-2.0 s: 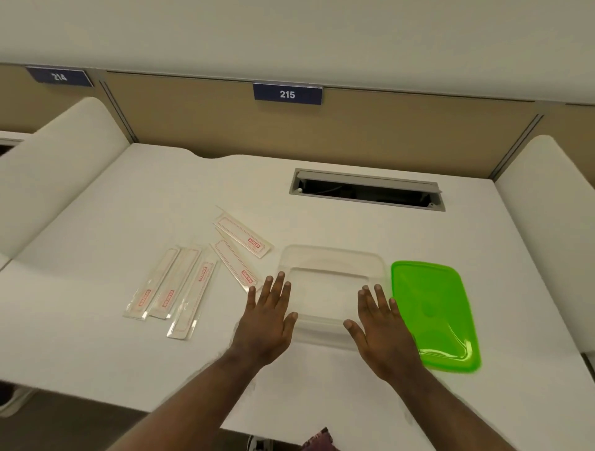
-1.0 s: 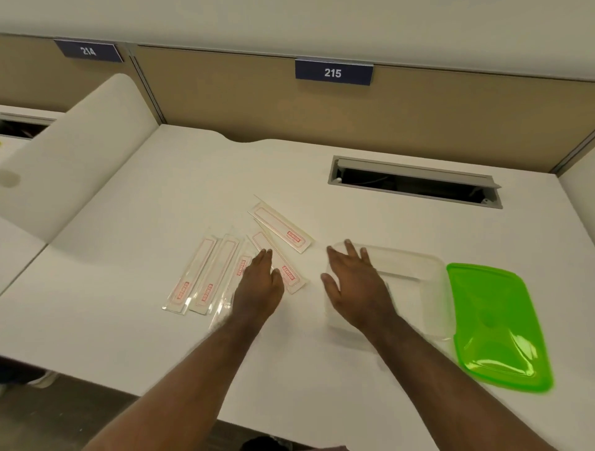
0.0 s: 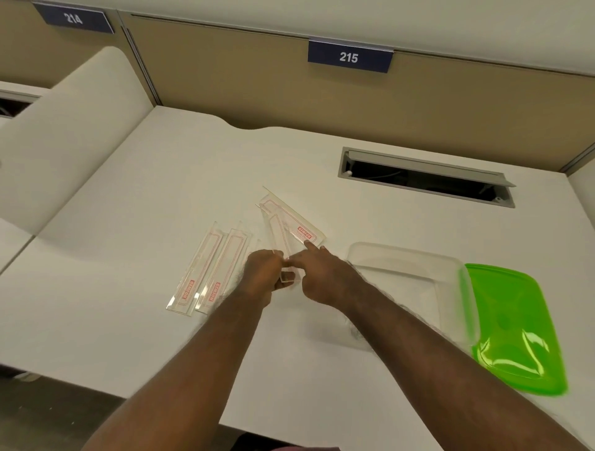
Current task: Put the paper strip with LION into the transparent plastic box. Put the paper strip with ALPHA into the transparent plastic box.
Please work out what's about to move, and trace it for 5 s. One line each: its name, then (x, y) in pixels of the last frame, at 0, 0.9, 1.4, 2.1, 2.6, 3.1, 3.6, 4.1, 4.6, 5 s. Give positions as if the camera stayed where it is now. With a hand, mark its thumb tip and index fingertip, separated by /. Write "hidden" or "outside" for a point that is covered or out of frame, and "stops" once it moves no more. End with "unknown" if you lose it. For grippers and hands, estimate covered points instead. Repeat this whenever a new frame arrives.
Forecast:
paper strip labeled LION: (281, 245) (308, 253) (360, 233) (401, 271) (390, 305) (385, 317) (385, 318) (375, 318) stops
left hand: (282, 257)/(286, 257) (272, 246)/(287, 249) (298, 211)/(307, 209) (361, 261)/(363, 244) (361, 291)/(354, 278) (354, 296)/(355, 291) (359, 299)/(358, 296) (337, 237)/(334, 228) (270, 209)/(267, 193) (275, 217)/(281, 196)
right hand: (310, 276)/(283, 262) (346, 244)/(333, 210) (422, 242)/(413, 218) (468, 278)/(465, 262) (442, 310)/(443, 298) (439, 313)/(443, 302) (429, 318)/(434, 301) (414, 250)/(414, 244) (336, 227)/(340, 221) (316, 232)/(321, 229)

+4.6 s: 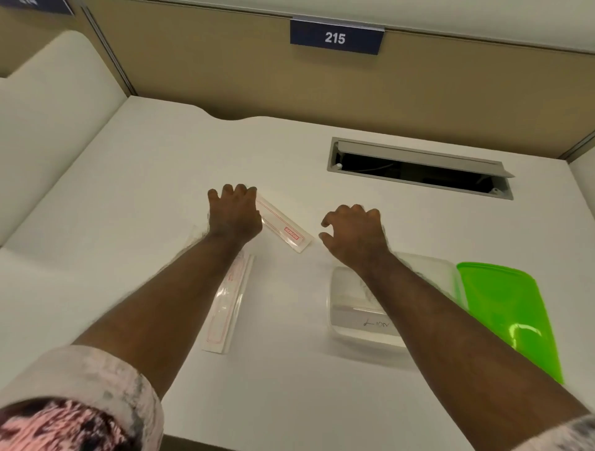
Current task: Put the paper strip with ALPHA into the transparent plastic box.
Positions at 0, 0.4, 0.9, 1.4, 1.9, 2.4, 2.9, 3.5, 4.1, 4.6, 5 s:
paper strip labeled ALPHA: (280, 222) (275, 222) (276, 226) (269, 206) (304, 229) (355, 268) (406, 257) (408, 272) (392, 292) (391, 295) (387, 295)
left hand: (251, 212)/(248, 193) (258, 219)/(265, 195) (281, 222)/(280, 207) (277, 210)/(263, 189) (292, 220)/(293, 204) (328, 251)/(346, 244) (352, 242)/(354, 235) (362, 262)/(359, 245) (344, 275)/(342, 277) (343, 278)/(351, 288) (345, 261)/(344, 260)
right hand: (322, 231)/(326, 223) (302, 234)/(308, 230) (301, 242)/(306, 237) (282, 229)/(289, 225) (337, 234)/(316, 208) (393, 256)/(381, 222) (447, 264)/(444, 246) (442, 278)/(448, 260) (422, 301)/(435, 290) (421, 297)/(427, 289) (410, 283)/(419, 267)

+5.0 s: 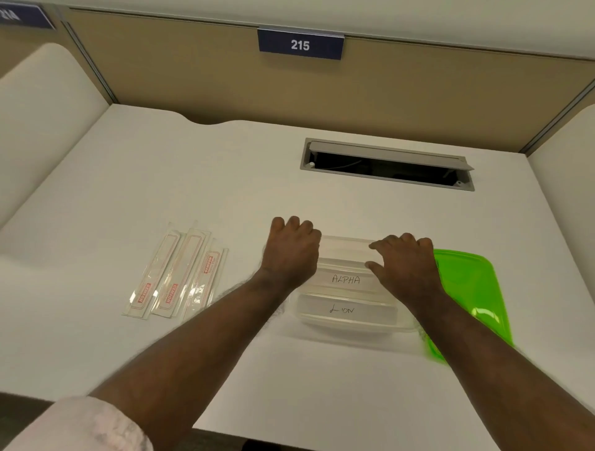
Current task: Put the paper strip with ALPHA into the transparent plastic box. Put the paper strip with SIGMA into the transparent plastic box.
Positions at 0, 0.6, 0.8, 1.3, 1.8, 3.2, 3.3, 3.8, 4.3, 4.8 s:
paper strip labeled SIGMA: (205, 280) (205, 280) (205, 280) (184, 283) (189, 270) (364, 249) (367, 256) (357, 294) (352, 307) (349, 309)
left hand: (307, 248)/(306, 248) (212, 271)/(200, 245) (196, 296)/(180, 274) (189, 310)/(187, 305) (184, 264)/(189, 273) (309, 235)/(310, 225) (313, 243)/(312, 234) (320, 281)/(315, 267) (305, 289)/(303, 283) (310, 289)/(306, 278)
right hand: (370, 267)/(378, 252) (275, 245)/(273, 216) (236, 264)/(231, 231) (219, 289)/(203, 255) (255, 249)/(222, 224) (413, 247)/(408, 233) (410, 255)/(410, 240) (392, 293)/(397, 280) (384, 308)/(394, 295) (376, 310)/(386, 289)

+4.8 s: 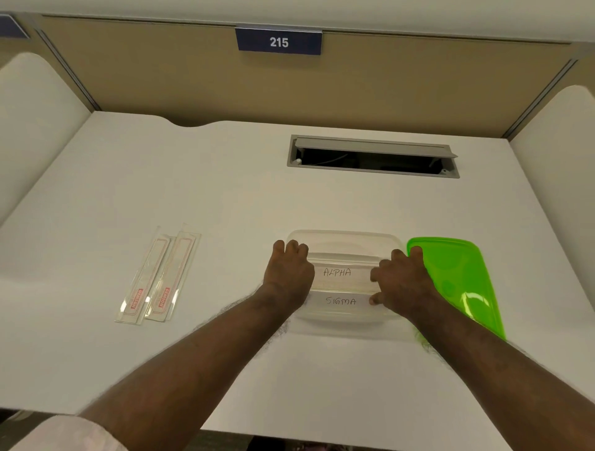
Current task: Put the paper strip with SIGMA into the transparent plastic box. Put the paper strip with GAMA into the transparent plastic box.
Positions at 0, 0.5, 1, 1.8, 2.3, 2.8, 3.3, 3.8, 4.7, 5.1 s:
paper strip labeled GAMA: (173, 276) (173, 276) (173, 276) (164, 272) (174, 258) (199, 231) (268, 219) (335, 213) (344, 262) (340, 271)
left hand: (301, 283)/(297, 273) (260, 247)/(253, 226) (180, 280)/(152, 252) (155, 318)/(151, 306) (148, 279)/(153, 270) (155, 248)/(165, 243) (209, 218)/(219, 207) (275, 207)/(279, 196) (304, 251)/(301, 239) (290, 261)/(293, 262)
right hand: (367, 300)/(377, 279) (340, 251)/(343, 211) (232, 247)/(223, 203) (195, 287)/(167, 250) (221, 246)/(183, 224) (244, 218)/(225, 187) (316, 208)/(311, 190) (387, 204)/(381, 197) (380, 259)/(384, 249) (377, 270)/(389, 266)

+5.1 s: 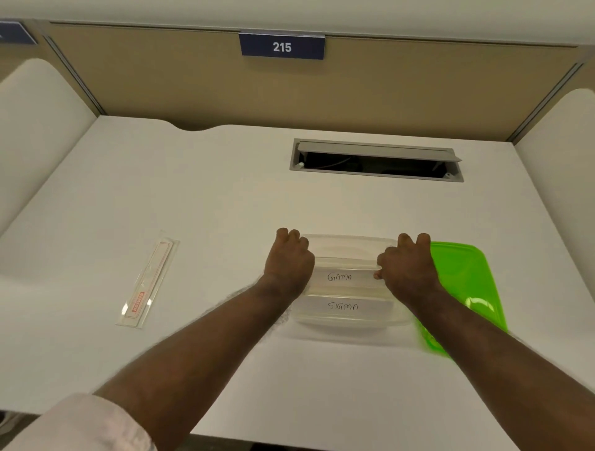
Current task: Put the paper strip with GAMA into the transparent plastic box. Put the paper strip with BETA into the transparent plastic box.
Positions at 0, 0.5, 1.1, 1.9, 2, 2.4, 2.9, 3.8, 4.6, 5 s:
paper strip labeled BETA: (148, 281) (148, 281) (148, 281) (148, 281) (148, 281) (140, 278) (152, 262) (297, 243) (350, 291) (343, 301)
left hand: (292, 266)/(295, 266) (296, 266)/(297, 263) (260, 247)/(258, 224) (139, 314)/(105, 288) (137, 320)/(105, 294) (125, 323)/(119, 317) (121, 278)/(132, 280) (227, 217)/(245, 225) (309, 276)/(308, 264) (295, 283)/(293, 276)
right hand: (379, 275)/(392, 271) (380, 279)/(390, 273) (336, 240)/(340, 220) (201, 270)/(184, 231) (192, 282)/(171, 239) (171, 289)/(145, 253) (198, 258)/(161, 227) (346, 242)/(335, 224) (387, 294)/(386, 275) (379, 305)/(385, 285)

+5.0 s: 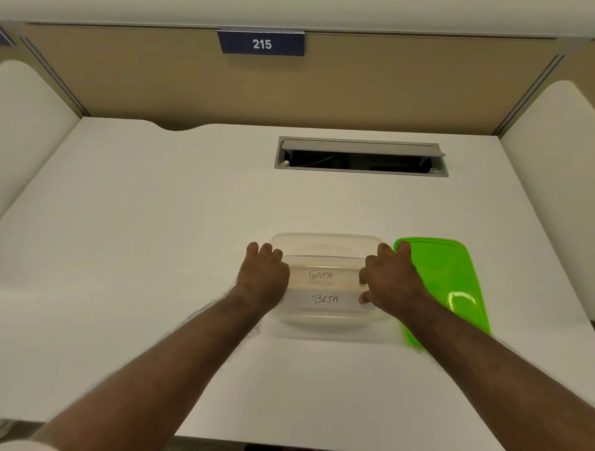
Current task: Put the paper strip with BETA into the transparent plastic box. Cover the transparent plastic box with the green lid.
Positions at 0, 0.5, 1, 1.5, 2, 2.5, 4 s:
green plastic lid: (446, 284) (446, 284) (446, 284) (446, 284) (436, 294) (470, 269) (323, 274)
left hand: (276, 282)/(274, 275) (299, 277)/(292, 270) (396, 300)/(389, 283) (419, 363)/(419, 361) (410, 367)/(412, 358) (464, 320)/(455, 312) (267, 287)/(256, 283)
right hand: (360, 302)/(366, 282) (355, 285)/(363, 266) (457, 291)/(470, 279) (482, 339)/(497, 331) (500, 344)/(501, 352) (550, 285)/(532, 287) (382, 280)/(387, 274)

